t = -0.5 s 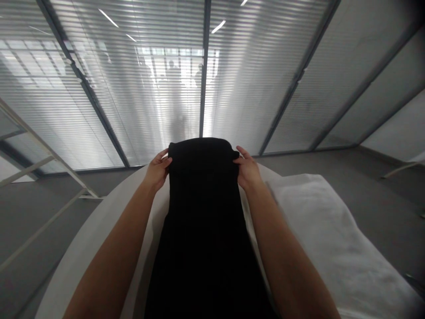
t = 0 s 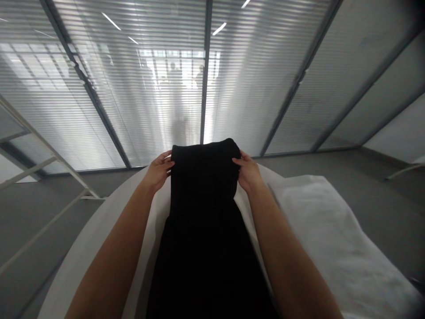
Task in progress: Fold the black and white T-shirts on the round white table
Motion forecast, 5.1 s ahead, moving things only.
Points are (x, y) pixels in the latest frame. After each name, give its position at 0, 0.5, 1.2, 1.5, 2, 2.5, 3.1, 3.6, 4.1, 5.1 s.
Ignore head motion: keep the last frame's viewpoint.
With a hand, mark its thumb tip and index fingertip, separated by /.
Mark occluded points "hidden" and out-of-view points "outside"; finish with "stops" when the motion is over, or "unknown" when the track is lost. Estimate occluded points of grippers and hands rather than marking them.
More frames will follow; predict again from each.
black T-shirt: (206, 232) (207, 235) (210, 258) (210, 263) (209, 260) (209, 262) (212, 270) (207, 262) (208, 263) (203, 262)
left hand: (176, 164)/(175, 151) (176, 167)/(181, 158) (177, 174)/(177, 167) (176, 173)/(172, 168) (177, 171)/(173, 166) (176, 173)/(175, 169) (169, 187)/(168, 190) (173, 181)/(170, 185) (178, 184)/(174, 171) (195, 193)/(193, 181)
right hand: (233, 160)/(235, 151) (235, 154)/(235, 148) (250, 171)/(251, 160) (241, 167)/(243, 161) (241, 161)/(235, 160) (246, 163)/(235, 162) (251, 165)/(238, 170) unknown

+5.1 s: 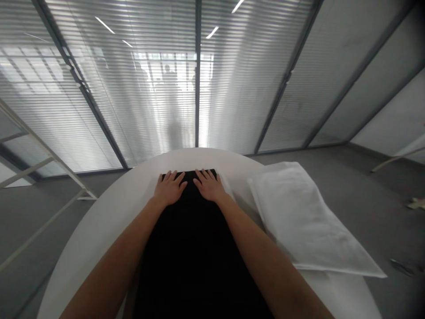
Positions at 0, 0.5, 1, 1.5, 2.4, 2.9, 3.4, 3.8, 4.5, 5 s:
left hand: (186, 182)/(185, 172) (179, 183)/(176, 173) (184, 186)/(181, 174) (177, 187)/(176, 176) (166, 178)/(162, 166) (163, 175)/(162, 166) (164, 173)/(160, 161) (162, 174)/(163, 166) (157, 170)/(157, 162) (151, 186)/(151, 176)
right hand: (194, 179)/(197, 169) (207, 176)/(213, 169) (197, 177)/(201, 166) (199, 180)/(203, 172) (213, 171)/(216, 163) (212, 171)/(211, 168) (214, 166)/(213, 165) (217, 164)/(213, 162) (220, 159)/(217, 159) (228, 176)/(220, 173)

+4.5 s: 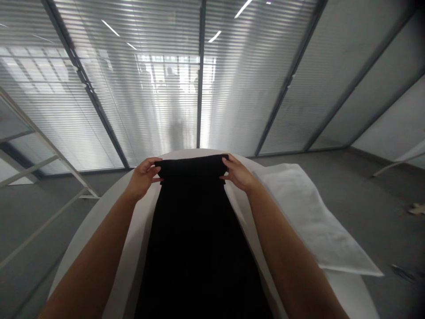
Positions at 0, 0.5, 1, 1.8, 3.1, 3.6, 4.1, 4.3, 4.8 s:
black T-shirt: (197, 237) (198, 241) (197, 246) (198, 255) (198, 255) (198, 255) (198, 257) stops
left hand: (161, 168)/(161, 161) (156, 184)/(156, 174) (154, 206)/(161, 193) (194, 198)/(192, 188) (168, 203)/(164, 190) (167, 203)/(165, 189) (165, 202)/(166, 188) (162, 201)/(166, 188) (159, 202)/(163, 191)
right hand: (223, 159)/(220, 159) (230, 176)/(222, 172) (233, 192)/(224, 192) (199, 191)/(199, 186) (214, 198)/(221, 187) (213, 199)/(221, 187) (216, 198)/(221, 186) (221, 195)/(221, 181) (226, 192)/(226, 190)

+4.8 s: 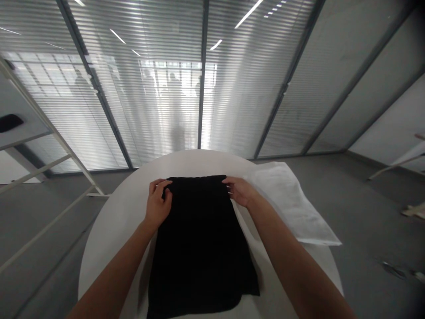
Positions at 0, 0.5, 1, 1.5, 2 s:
black T-shirt: (199, 244) (199, 243) (197, 240) (195, 222) (196, 223)
left hand: (168, 190)/(172, 181) (173, 189)/(165, 178) (171, 189)/(166, 176) (166, 185)/(160, 173) (166, 186)/(159, 173)
right hand: (223, 183)/(223, 181) (225, 187)/(220, 181) (223, 181)/(223, 174) stops

